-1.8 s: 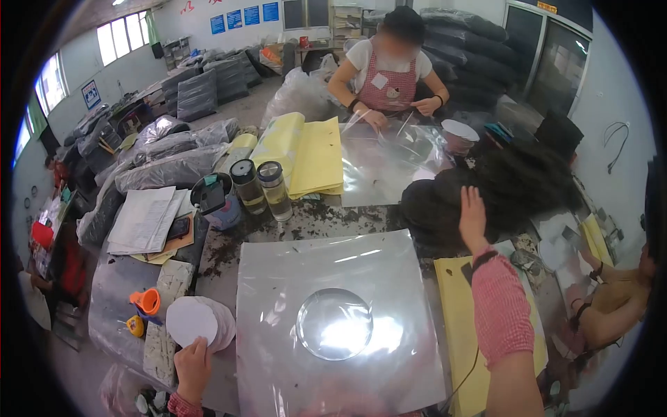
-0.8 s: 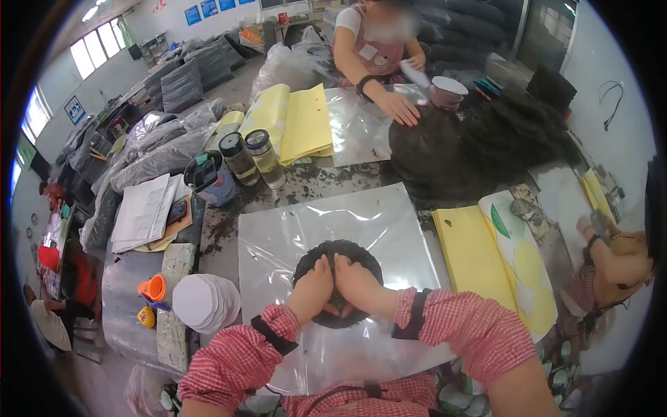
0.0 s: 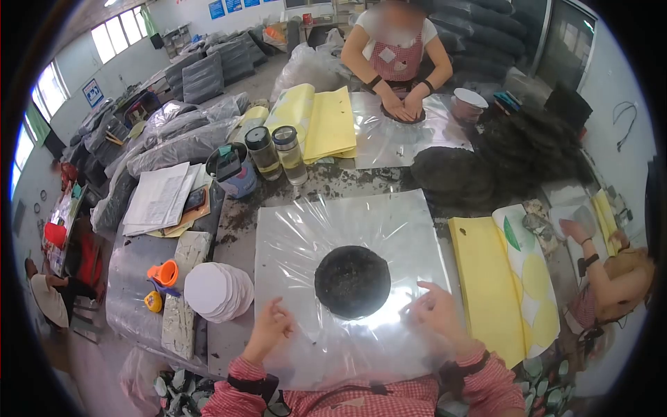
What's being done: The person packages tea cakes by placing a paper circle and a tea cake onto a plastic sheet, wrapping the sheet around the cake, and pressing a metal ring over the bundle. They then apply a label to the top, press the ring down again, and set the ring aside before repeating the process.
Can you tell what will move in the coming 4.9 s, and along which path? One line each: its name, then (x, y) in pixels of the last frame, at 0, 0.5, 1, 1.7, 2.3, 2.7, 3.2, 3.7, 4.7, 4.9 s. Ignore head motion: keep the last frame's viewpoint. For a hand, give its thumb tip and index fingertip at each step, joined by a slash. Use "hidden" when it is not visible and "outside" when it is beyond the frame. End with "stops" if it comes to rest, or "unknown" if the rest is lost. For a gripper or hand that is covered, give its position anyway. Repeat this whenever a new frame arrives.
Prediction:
round metal ring: (352, 286) (352, 286) (352, 286) (352, 286) (352, 286) (352, 286) (352, 286) (352, 286) (333, 326) (335, 326)
clear plastic sheet: (351, 287) (357, 290) (364, 281) (349, 291) (346, 291) (347, 288) (350, 289) (351, 287) hidden hidden
round green label: hidden hidden hidden hidden (521, 229) (518, 230) (486, 230) (350, 284) hidden hidden
left hand: (288, 316)/(277, 301) (263, 311)/(253, 294) (372, 311)/(364, 295) (355, 288)/(342, 269) (368, 305)/(359, 272) (369, 304)/(360, 271) (368, 299)/(359, 269) (373, 308)/(368, 279) (302, 356)/(298, 345) (287, 380)/(283, 375)
right hand: (419, 306)/(426, 283) (455, 269)/(460, 248) (387, 323)/(404, 281) (356, 254)/(353, 246) (494, 245)/(498, 240) (508, 239)/(511, 235) (481, 256)/(481, 255) (360, 297)/(356, 259) (343, 332)/(338, 312) (362, 358)/(361, 333)

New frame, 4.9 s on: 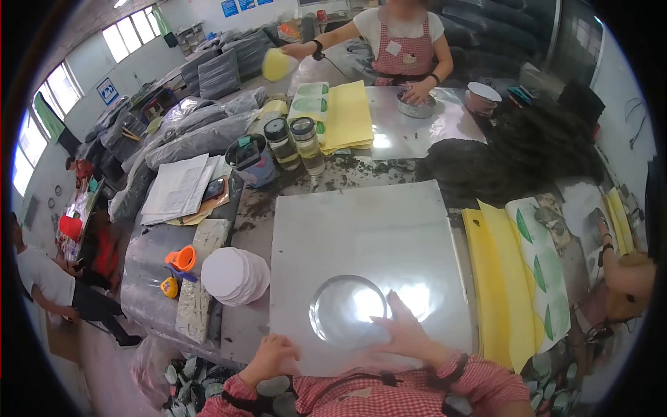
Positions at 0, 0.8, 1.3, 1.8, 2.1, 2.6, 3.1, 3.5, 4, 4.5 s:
round metal ring: (348, 311) (364, 268) stops
dark round tea cake: hidden (460, 162) (456, 159) (392, 219) (369, 257) (365, 265) stops
white paper circle: (225, 272) (226, 269) (223, 271) (364, 255) hidden hidden hidden hidden hidden hidden
left hand: (298, 364)/(294, 360) (250, 294)/(236, 277) (238, 295)/(235, 286) (363, 304)/(367, 293) (358, 281)/(349, 242) (354, 264)/(353, 251) (300, 299)/(289, 280) (346, 298)/(337, 272) (357, 268)/(333, 236) (360, 265)/(353, 252)
right hand: (374, 343)/(374, 318) (392, 373)/(385, 357) (459, 177)/(453, 161) (408, 264)/(409, 238) (375, 300)/(375, 247) (367, 260)/(370, 250) (428, 279)/(438, 255) (392, 311)/(417, 256) (371, 266)/(362, 254) (362, 262)/(360, 253)

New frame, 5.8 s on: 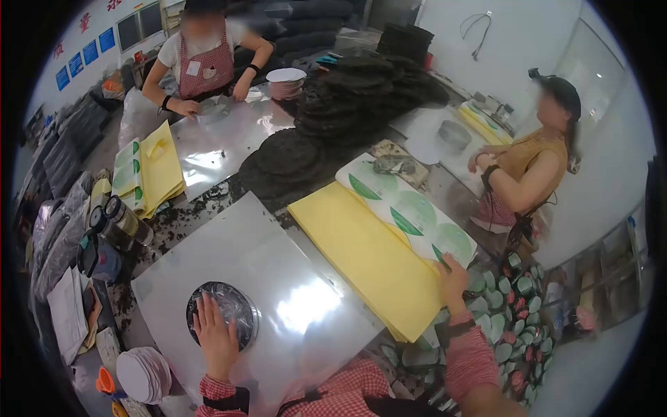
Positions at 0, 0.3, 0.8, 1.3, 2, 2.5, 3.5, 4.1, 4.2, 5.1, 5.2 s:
round metal ring: (223, 317) (223, 317) (223, 317) (223, 317) (223, 317) (252, 343) (240, 363) (220, 315) stops
dark round tea cake: hidden hidden hidden hidden hidden hidden hidden hidden (263, 167) (221, 315) (221, 312)
clear plastic sheet: hidden hidden hidden hidden hidden hidden (224, 327) (233, 317) stops
round green label: (451, 245) (453, 243) (490, 240) (339, 218) (214, 320) (210, 329) hidden hidden hidden hidden hidden
left hand: (232, 321)/(211, 301) (231, 322)/(211, 300) (239, 322)/(205, 299) (238, 320)/(218, 300) (188, 339)/(170, 325) (239, 374)/(215, 351) (217, 413)/(217, 405) (152, 381)/(143, 375) (153, 386)/(145, 379) (221, 332)/(193, 301) (219, 324)/(197, 298)
right hand: (440, 260)/(445, 254) (440, 254)/(447, 255) (514, 249)/(516, 255) (346, 262)/(352, 236) (211, 340)/(191, 311) (223, 334)/(206, 302) (268, 381)/(259, 367) (286, 267)/(269, 246) (284, 209)/(272, 186) (230, 323)/(209, 293) (224, 315)/(212, 290)

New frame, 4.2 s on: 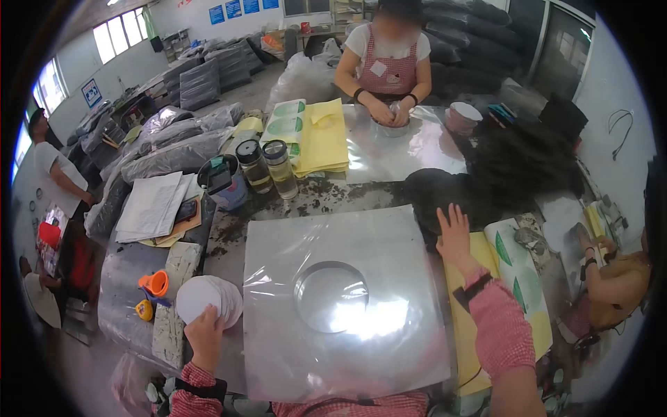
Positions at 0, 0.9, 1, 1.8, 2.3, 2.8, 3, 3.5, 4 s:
dark round tea cake: (438, 191) (332, 297) (333, 294) (329, 296) (331, 295) (334, 296) stops
clear plastic sheet: (340, 302) (340, 302) (340, 302) (335, 305) (335, 291) (337, 286) (336, 294) stops
left hand: (216, 320)/(212, 310) (325, 312)/(318, 273) (325, 304)/(319, 272) (241, 309)/(243, 301) (335, 317)/(323, 320) (343, 300)/(337, 278) (328, 293)/(312, 277) (352, 315)/(340, 280) (354, 312)/(337, 279)
right hand: (438, 236)/(439, 211) (338, 309)/(337, 274) (335, 299)/(338, 272) (459, 270)/(461, 257) (352, 294)/(382, 261) (362, 289)/(358, 271) (335, 290)/(326, 282) (374, 297)/(374, 290) (528, 295)/(528, 295)

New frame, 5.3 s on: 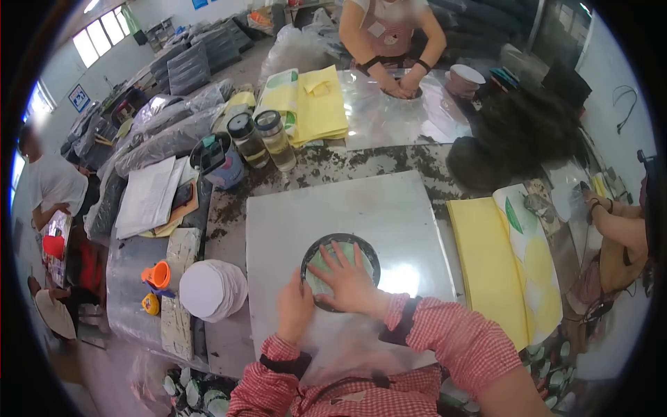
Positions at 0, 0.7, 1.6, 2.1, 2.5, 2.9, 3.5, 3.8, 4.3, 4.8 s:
round metal ring: (341, 272) (330, 318) (312, 354) (344, 277) stops
dark round tea cake: hidden hidden hidden (474, 162) (476, 158) (449, 165) (337, 267) (337, 267) (335, 272) (335, 272)
white paper circle: hidden (202, 289) (202, 289) (201, 289) (202, 290) (289, 264) hidden hidden hidden hidden
clear plastic sheet: hidden (346, 280) (331, 295) (346, 277) stops
left hand: (310, 289)/(304, 271) (284, 355)/(278, 346) (260, 352)/(261, 346) (219, 306)/(208, 297) (221, 311)/(212, 301) (292, 310)/(295, 298) (308, 288)/(287, 259) (327, 288)/(321, 246) (277, 291)/(255, 275) (295, 319)/(285, 298)
right hand: (320, 296)/(312, 264) (345, 330)/(343, 304) (338, 378)/(344, 362) (428, 381)/(426, 373) (459, 178)/(471, 159) (442, 191)/(440, 179) (360, 310)/(348, 279) (342, 276)/(346, 247) (395, 268)/(404, 247) (402, 293)/(419, 255)

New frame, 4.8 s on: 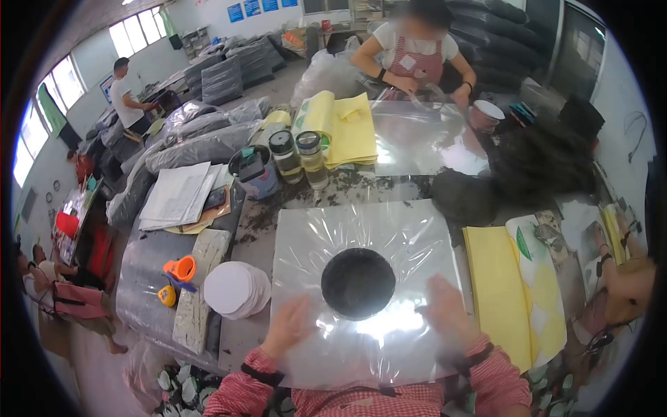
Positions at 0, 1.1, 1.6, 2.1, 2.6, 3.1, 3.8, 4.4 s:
round metal ring: (366, 288) (366, 288) (366, 288) (366, 288) (366, 288) (367, 295) (352, 331) (360, 361)
dark round tea cake: (357, 283) (371, 292) (367, 292) (368, 294) (370, 292) (367, 294) hidden hidden
round green label: hidden (534, 231) (534, 231) (531, 233) (387, 281) (370, 281) hidden hidden
left hand: (315, 323)/(308, 303) (365, 296)/(350, 268) (381, 311)/(375, 274) (385, 310)/(374, 278) (383, 315)/(385, 292) (335, 304)/(332, 287) (318, 352)/(310, 336) (300, 379)/(298, 375)
right hand: (417, 307)/(435, 274) (378, 271)/(365, 269) (388, 299)/(385, 285) (525, 247)/(526, 245) (379, 325)/(388, 305) (347, 313)/(342, 282) (338, 334)/(329, 323) (390, 386)/(396, 374)

